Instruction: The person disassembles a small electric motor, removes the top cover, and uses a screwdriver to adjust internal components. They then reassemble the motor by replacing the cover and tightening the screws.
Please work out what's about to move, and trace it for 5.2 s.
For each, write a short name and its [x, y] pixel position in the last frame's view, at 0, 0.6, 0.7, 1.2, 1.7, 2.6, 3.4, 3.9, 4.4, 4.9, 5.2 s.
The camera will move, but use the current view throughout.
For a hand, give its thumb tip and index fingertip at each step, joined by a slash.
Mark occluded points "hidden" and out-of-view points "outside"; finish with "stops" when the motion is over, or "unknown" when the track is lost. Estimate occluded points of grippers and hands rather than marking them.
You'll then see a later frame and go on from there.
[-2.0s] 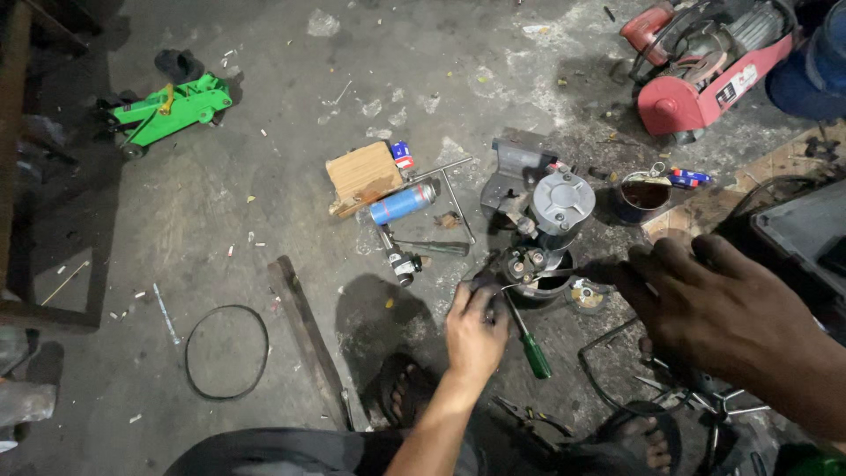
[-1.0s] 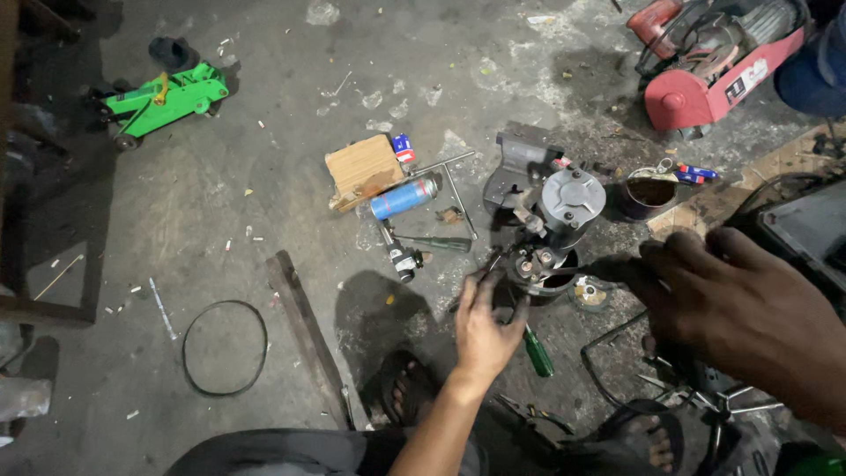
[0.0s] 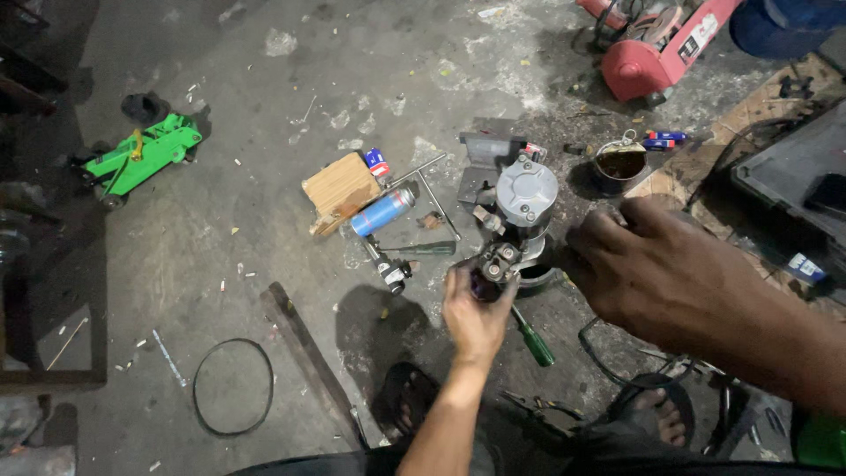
soldering iron with dark handle: [555, 257] [565, 253] [567, 253] [573, 251] [592, 240] [680, 178] [691, 185] [660, 218] [636, 255] [609, 259] [650, 284]
black cylindrical solenoid with terminals: [496, 268] [504, 267] [506, 266] [504, 266] [504, 267] [511, 261] [519, 261] [521, 258] [524, 260] [526, 262] [531, 255]
left hand: [514, 278]/[480, 264] [524, 277]/[482, 265] [522, 279]/[482, 259] [519, 280]/[481, 258] [521, 281]/[480, 252] [528, 269]/[483, 255] [519, 281]/[487, 249] [526, 278]/[482, 251] [532, 279]/[482, 244] [525, 282]/[473, 240] [451, 283]/[458, 264]
right hand: [612, 285]/[579, 246] [626, 285]/[588, 243] [625, 282]/[583, 239] [641, 278]/[593, 239] [670, 266]/[609, 229] [726, 202]/[721, 161] [743, 221]/[735, 175] [704, 251]/[685, 214] [673, 295]/[643, 244] [636, 289]/[626, 248] [692, 317]/[682, 285]

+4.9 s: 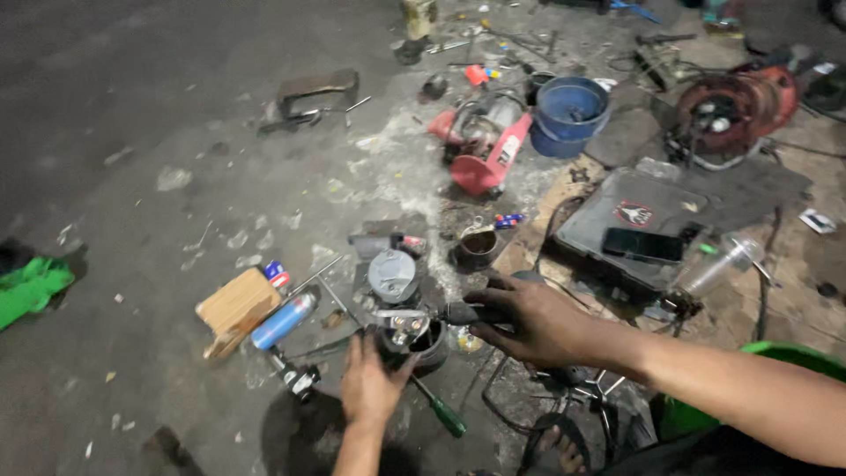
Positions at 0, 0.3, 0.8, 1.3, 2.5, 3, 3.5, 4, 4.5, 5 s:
soldering iron with dark handle: [457, 313] [505, 330] [524, 368] [476, 404] hidden hidden [432, 389] [459, 417] [458, 410] [451, 407]
thin solder wire: hidden [352, 348] [371, 356] [397, 350] stops
left hand: [418, 355]/[366, 326] [351, 371]/[356, 351] [360, 372]/[360, 357] [389, 365]/[387, 349] [395, 345]/[396, 329] [391, 344]/[394, 329] [381, 360]/[386, 344] [378, 373]/[374, 366] [384, 369]/[380, 364] [385, 368]/[380, 364]
right hand: [480, 332]/[468, 302] [539, 350]/[528, 326] [542, 415]/[523, 375] [488, 431]/[496, 412] unknown

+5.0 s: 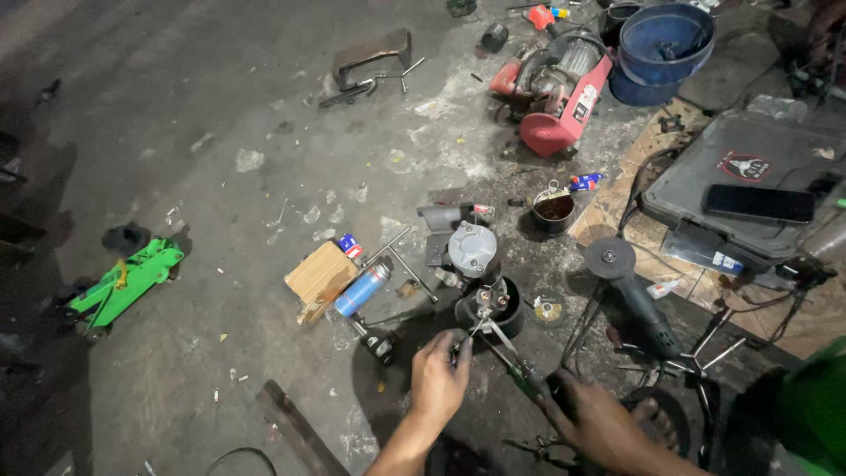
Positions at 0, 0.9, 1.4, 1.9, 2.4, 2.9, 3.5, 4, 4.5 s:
left hand: [468, 341]/[463, 337] [475, 332]/[469, 324] [470, 337]/[467, 328] [471, 334]/[470, 324] [468, 332]/[467, 321] [466, 336]/[464, 327] [469, 337]/[468, 324] [472, 335]/[471, 322] [476, 331]/[475, 318]
right hand: [545, 404]/[548, 377] [544, 399]/[548, 382] [544, 397]/[551, 383] [539, 397]/[548, 387] [544, 398]/[549, 387] [537, 397]/[546, 384] [532, 393]/[543, 399] [533, 399]/[542, 392] [536, 399]/[552, 393]

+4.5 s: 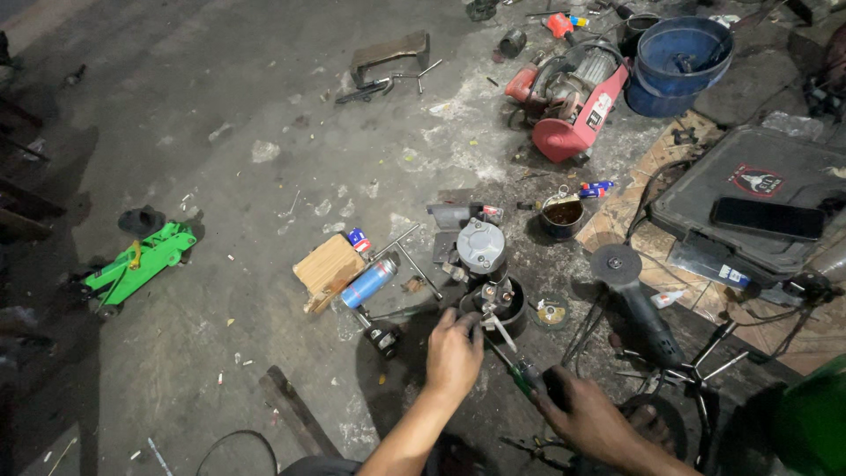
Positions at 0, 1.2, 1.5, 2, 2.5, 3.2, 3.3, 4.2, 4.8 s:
soldering iron with dark handle: [531, 372] [531, 376] [531, 377] [531, 377] [530, 377] [526, 372] [522, 376] [602, 349] [568, 308]
thin solder wire: [485, 317] [446, 312] [447, 312] [448, 313] [449, 314] [449, 314] [450, 314] [421, 310] [397, 311]
left hand: [477, 326]/[478, 313] [438, 313]/[431, 299] [439, 315]/[432, 299] [441, 316]/[434, 301] [441, 316]/[435, 302] [442, 314]/[435, 300] [441, 312]/[438, 302] [420, 308]/[405, 309] [394, 312]/[389, 300]
right hand: [533, 396]/[549, 391] [530, 394]/[544, 390] [531, 394]/[545, 394] [531, 394]/[549, 398] [532, 394]/[546, 394] [523, 395]/[536, 381] [521, 393]/[534, 381] [579, 361]/[586, 332] [540, 308]/[548, 309]

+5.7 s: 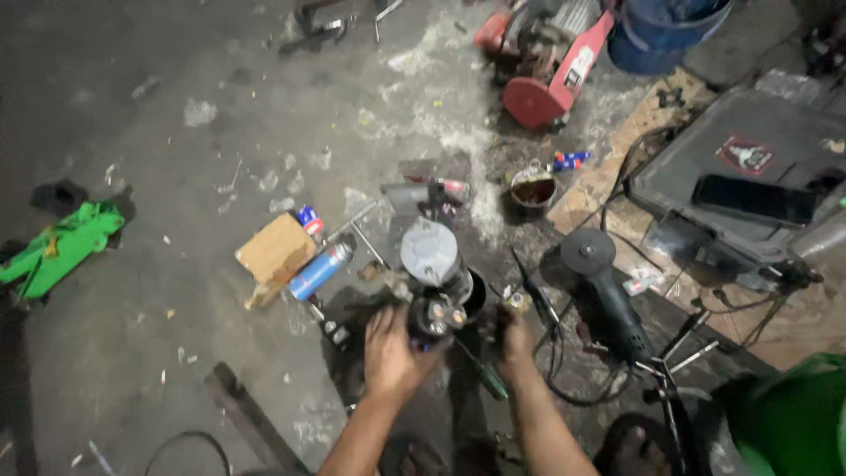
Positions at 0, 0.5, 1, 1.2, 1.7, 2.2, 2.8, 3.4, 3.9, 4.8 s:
black cylindrical solenoid with terminals: [434, 317] [442, 322] [431, 320] [424, 318] [415, 317] [404, 311] stops
left hand: [453, 336]/[410, 297] [458, 318]/[426, 287] [449, 317]/[419, 289] [446, 316]/[424, 298] [439, 318]/[420, 295] [438, 315]/[419, 299] [438, 311]/[407, 268] [437, 315]/[414, 282] [439, 311]/[416, 284] [425, 321]/[416, 315]
right hand: [500, 272]/[484, 280] [471, 289]/[440, 292] [466, 288]/[430, 297] [462, 297]/[421, 299] [461, 302]/[413, 300] [461, 295]/[417, 307] [447, 298]/[407, 307] [449, 308]/[417, 308] [464, 297]/[446, 305] [510, 269]/[498, 274]

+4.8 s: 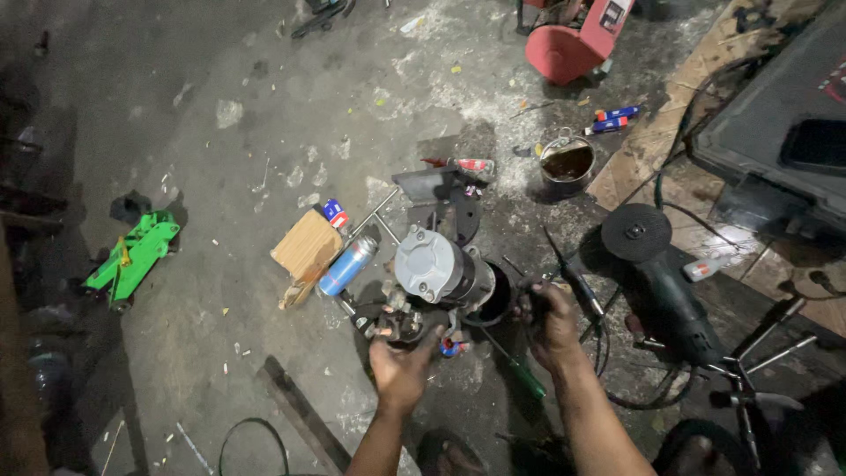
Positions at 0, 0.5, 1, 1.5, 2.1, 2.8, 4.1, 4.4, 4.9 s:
starter motor with silver end cover: [443, 271] [453, 263] [466, 250] [468, 232] [483, 244] [441, 259] [448, 269] [440, 262] [446, 269]
black cylindrical solenoid with terminals: [403, 325] [404, 333] [392, 346] [403, 335] [414, 332] [415, 329] [411, 323] [390, 362] [390, 362]
left hand: [441, 328]/[433, 320] [459, 326]/[423, 299] [463, 321]/[418, 298] [466, 326]/[427, 290] [474, 324]/[429, 291] [464, 331]/[428, 298] [463, 343]/[403, 303] [414, 364]/[365, 303] [377, 265]/[368, 245]
right hand: [532, 267]/[519, 273] [523, 263]/[507, 266] [460, 290]/[458, 241] [434, 313]/[409, 299] [489, 271]/[449, 231] [441, 349]/[404, 293] [423, 358]/[379, 287] [440, 340]/[379, 278] [543, 351]/[502, 279]

